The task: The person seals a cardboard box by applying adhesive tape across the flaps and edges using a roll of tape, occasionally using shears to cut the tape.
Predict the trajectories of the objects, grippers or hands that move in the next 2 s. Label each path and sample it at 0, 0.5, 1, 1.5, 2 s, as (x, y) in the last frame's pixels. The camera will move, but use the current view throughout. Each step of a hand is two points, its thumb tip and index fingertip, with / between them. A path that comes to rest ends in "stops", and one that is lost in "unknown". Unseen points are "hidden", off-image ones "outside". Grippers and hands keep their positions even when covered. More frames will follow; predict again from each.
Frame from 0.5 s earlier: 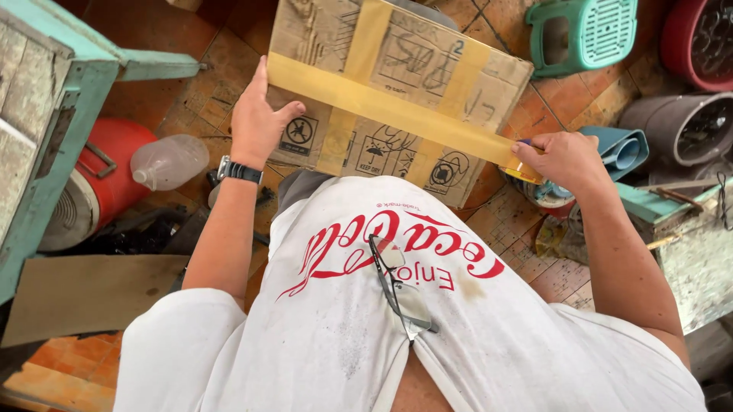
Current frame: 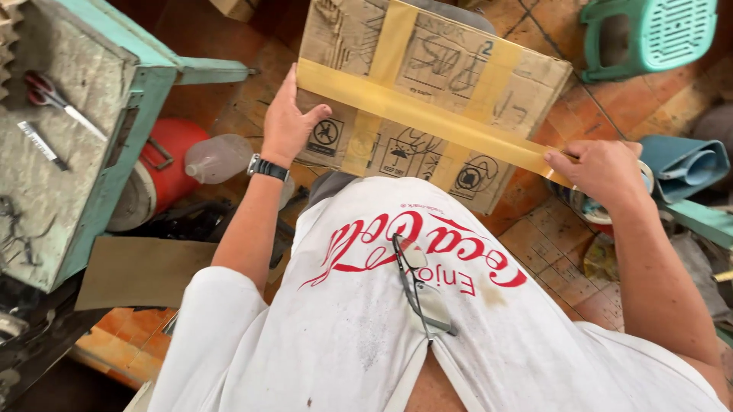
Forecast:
roll of yellow-brown adhesive tape: (568, 169) (563, 170) (558, 160) (552, 156) (546, 154)
left hand: (334, 107)/(293, 63) (331, 109)/(282, 60) (451, 92)/(467, 72) (530, 145)/(517, 136) (564, 142)/(511, 132)
right hand: (550, 152)/(585, 172) (547, 157)/(582, 176) (540, 150)/(561, 175) (538, 151)/(558, 170) (535, 149)/(552, 168)

